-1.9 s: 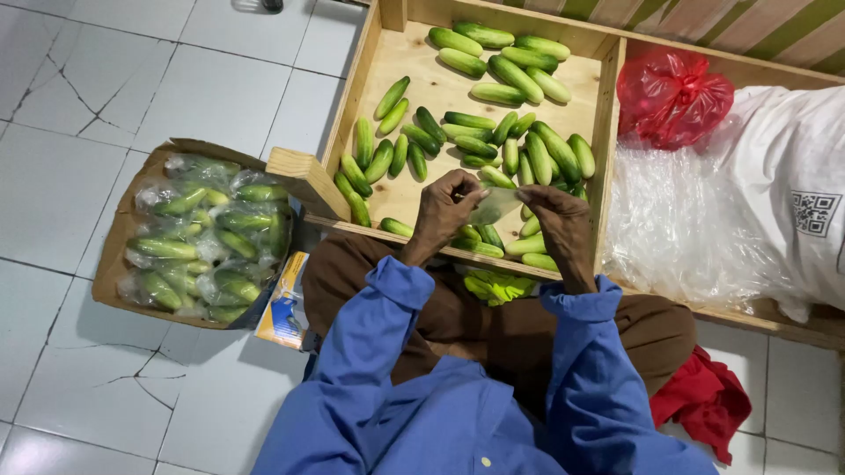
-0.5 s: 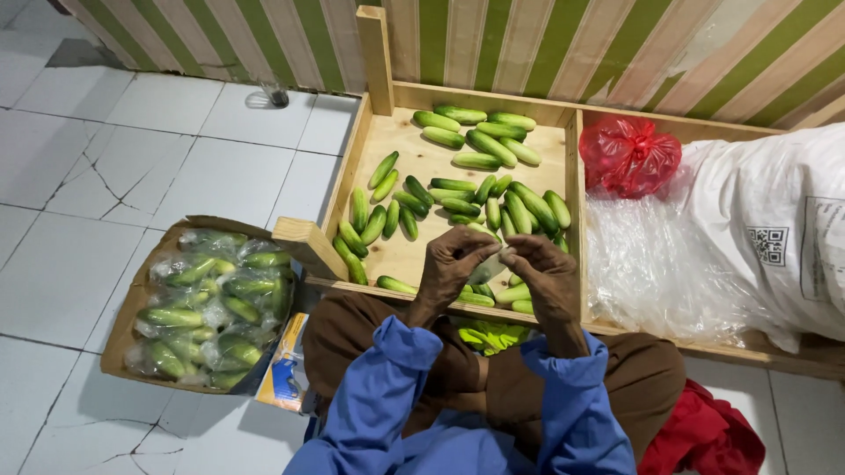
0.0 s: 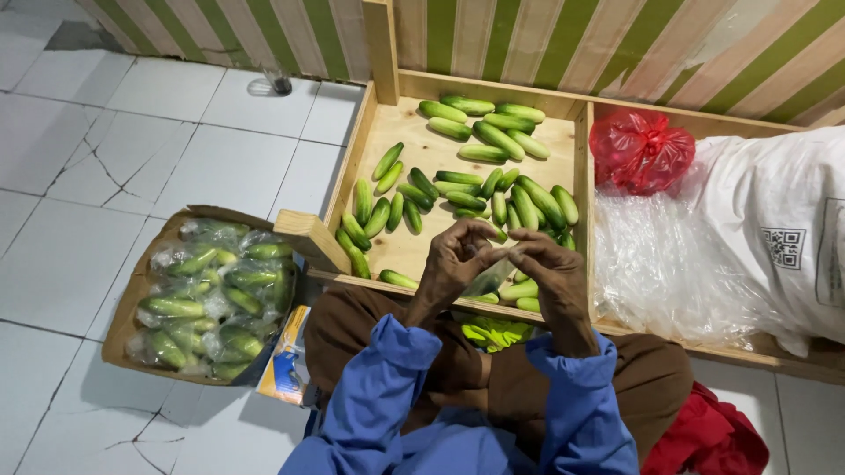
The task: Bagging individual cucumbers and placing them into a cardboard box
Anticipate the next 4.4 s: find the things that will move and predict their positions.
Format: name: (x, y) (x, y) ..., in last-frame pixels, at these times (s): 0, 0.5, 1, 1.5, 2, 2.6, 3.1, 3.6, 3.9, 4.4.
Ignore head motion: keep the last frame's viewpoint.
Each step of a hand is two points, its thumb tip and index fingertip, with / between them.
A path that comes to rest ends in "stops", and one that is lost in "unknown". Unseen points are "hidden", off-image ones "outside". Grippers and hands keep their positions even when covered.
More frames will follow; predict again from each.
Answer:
small cucumber wrapped in clear plastic: (490, 276) (487, 273) (484, 282) (468, 298) (465, 300) (470, 296) (478, 299) (476, 254) (465, 244) (455, 278)
left hand: (505, 254)/(495, 235) (503, 259)/(504, 253) (502, 265)/(509, 256) (501, 274)/(498, 237) (499, 272)/(499, 261) (490, 262)/(493, 260) (500, 262)/(503, 263) (446, 232)/(451, 229) (453, 263)/(476, 269) (462, 303)/(470, 309)
right hand: (510, 256)/(512, 250) (503, 257)/(506, 251) (501, 264)/(506, 255) (495, 285)/(505, 249) (499, 269)/(506, 261) (539, 249)/(537, 233) (505, 270)/(505, 256) (480, 237)/(487, 229) (480, 255)/(485, 250) (473, 329)/(476, 326)

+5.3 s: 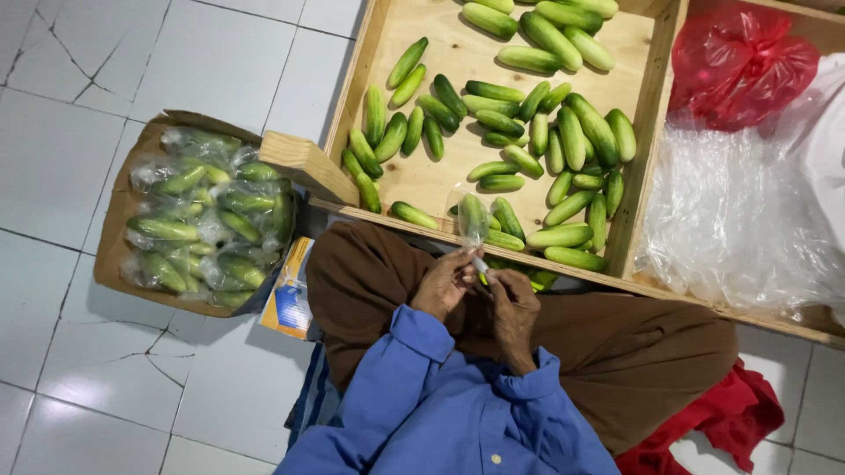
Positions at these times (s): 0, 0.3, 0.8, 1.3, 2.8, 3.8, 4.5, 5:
small cucumber wrapped in clear plastic: (471, 219) (479, 217) (502, 229) (498, 214) (474, 230) (468, 229) stops
left hand: (478, 250)/(477, 250) (483, 229)/(484, 235) (496, 214)/(502, 215) (488, 214)/(487, 209) (470, 225)/(470, 221) (461, 225)/(462, 223) (458, 221)/(456, 232) (456, 219)/(455, 230)
right hand: (488, 278)/(492, 273) (487, 265)/(492, 260) (506, 228)/(503, 221) (500, 212)/(516, 204) (474, 231)/(472, 229) (470, 234)/(473, 223) (474, 225)/(471, 211) (462, 233)/(464, 225)

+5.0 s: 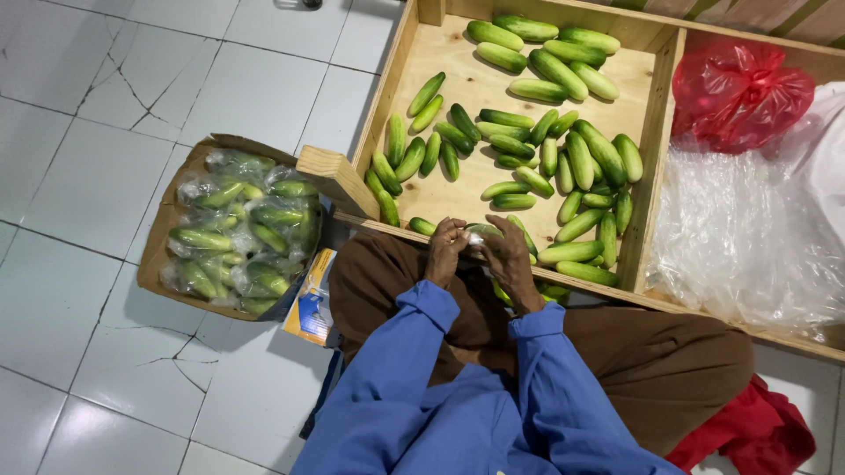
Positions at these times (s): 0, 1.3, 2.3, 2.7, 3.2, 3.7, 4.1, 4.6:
small cucumber wrapped in clear plastic: (481, 236) (479, 234) (375, 255) (292, 263) (258, 250) (253, 254) (245, 255) (258, 252)
left hand: (471, 233)/(471, 244) (472, 232)/(474, 232) (316, 261)/(324, 256) (248, 272)/(258, 276) (220, 251)/(222, 259) (223, 255)/(229, 260) (209, 257)/(216, 256) (209, 259)/(207, 261)
right hand: (477, 244)/(479, 236) (476, 238)/(479, 234) (378, 263)/(388, 236) (294, 277)/(297, 241) (264, 267)/(273, 243) (258, 272)/(255, 250) (255, 272)/(255, 254) (260, 269)/(259, 256)

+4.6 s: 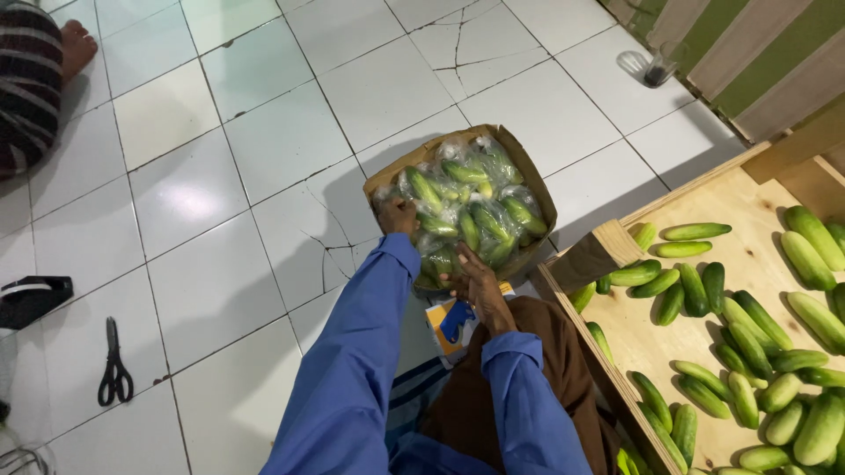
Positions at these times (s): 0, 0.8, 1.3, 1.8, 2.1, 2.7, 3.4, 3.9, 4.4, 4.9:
long pale green cucumber: (767, 457) (767, 457) (767, 457) (767, 457) outside outside outside outside outside outside
left hand: (411, 204)/(406, 203) (516, 273)/(516, 274) (715, 443)/(713, 443) outside outside/(724, 472) outside/(726, 458) (741, 471)/(751, 455) outside/(749, 467) (748, 463)/(741, 433) outside/(766, 440)
right hand: (460, 257)/(460, 242) (541, 308)/(524, 293) (710, 446)/(706, 434) outside outside outside outside outside outside outside

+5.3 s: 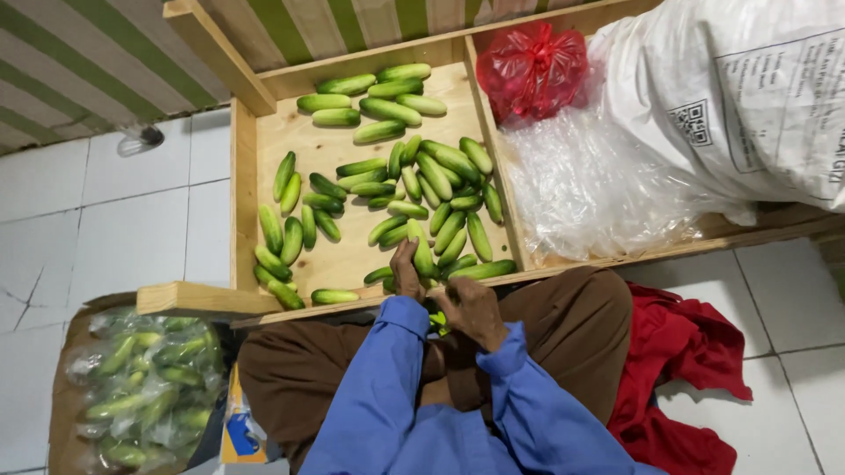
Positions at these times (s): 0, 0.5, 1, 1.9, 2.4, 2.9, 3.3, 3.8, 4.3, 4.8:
long pale green cucumber: (420, 249) (417, 251) (417, 252) (442, 238) (435, 248) (426, 262) (438, 269) (436, 254) (425, 256) (420, 253)
neon yellow-green cloth: (438, 322) (437, 327) (455, 286) (451, 262) (428, 272) (408, 278) (441, 228) (456, 279) (459, 298) (454, 293)
left hand: (416, 238)/(420, 231) (412, 240)/(414, 232) (407, 243)/(413, 230) (428, 235)/(433, 221) (414, 247)/(426, 236) (404, 259)/(419, 250) (428, 258)/(430, 239) (451, 245)/(440, 233) (402, 239)/(427, 244) (401, 239)/(424, 243)
right hand: (432, 293)/(450, 295) (444, 325)/(448, 316) (468, 296)/(468, 273) (453, 290)/(454, 256) (442, 296)/(432, 262) (418, 311)/(410, 280) (451, 233)/(447, 213) (435, 282)/(440, 250) (454, 286)/(455, 286) (457, 319)/(454, 293)

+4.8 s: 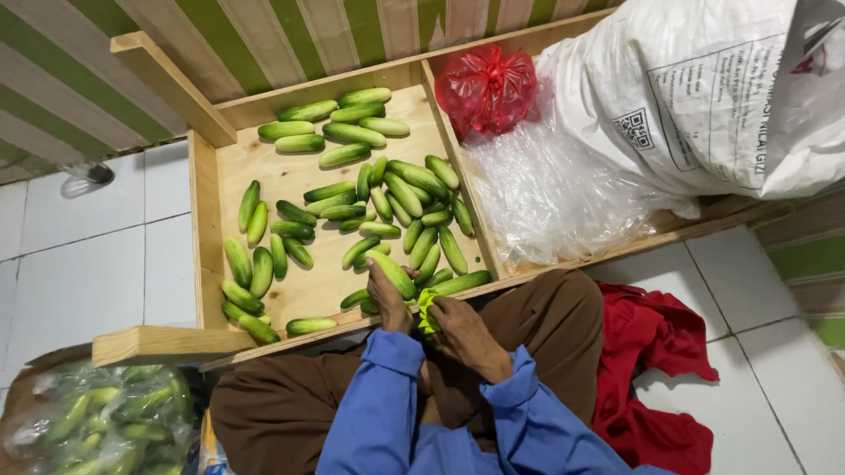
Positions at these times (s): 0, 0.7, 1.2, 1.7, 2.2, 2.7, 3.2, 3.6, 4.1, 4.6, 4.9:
long pale green cucumber: (391, 274) (416, 259) (502, 226) (503, 239) (483, 232) (405, 243) (374, 262) (396, 265) (447, 259) (438, 261) (436, 261)
small clear plastic bag: hidden hidden hidden (554, 182) (535, 163) (446, 232) (369, 230) (366, 226) (376, 250) (373, 270) (378, 268)
left hand: (370, 262)/(394, 264) (402, 240)/(420, 250) (497, 202)/(505, 212) (500, 214)/(508, 225) (472, 211)/(496, 218) (385, 228)/(416, 218) (353, 251)/(374, 234) (356, 264)/(343, 242) (386, 269)/(386, 265) (399, 293)/(388, 269) (412, 288)/(407, 280)
right hand: (433, 337)/(428, 312) (465, 300)/(461, 288) (529, 217)/(543, 203) (549, 204)/(544, 200) (546, 195)/(545, 178) (483, 255)/(471, 242) (410, 276)/(413, 249) (391, 283)/(393, 266) (436, 263)/(433, 260) (413, 273)/(428, 271) (409, 275)/(424, 271)

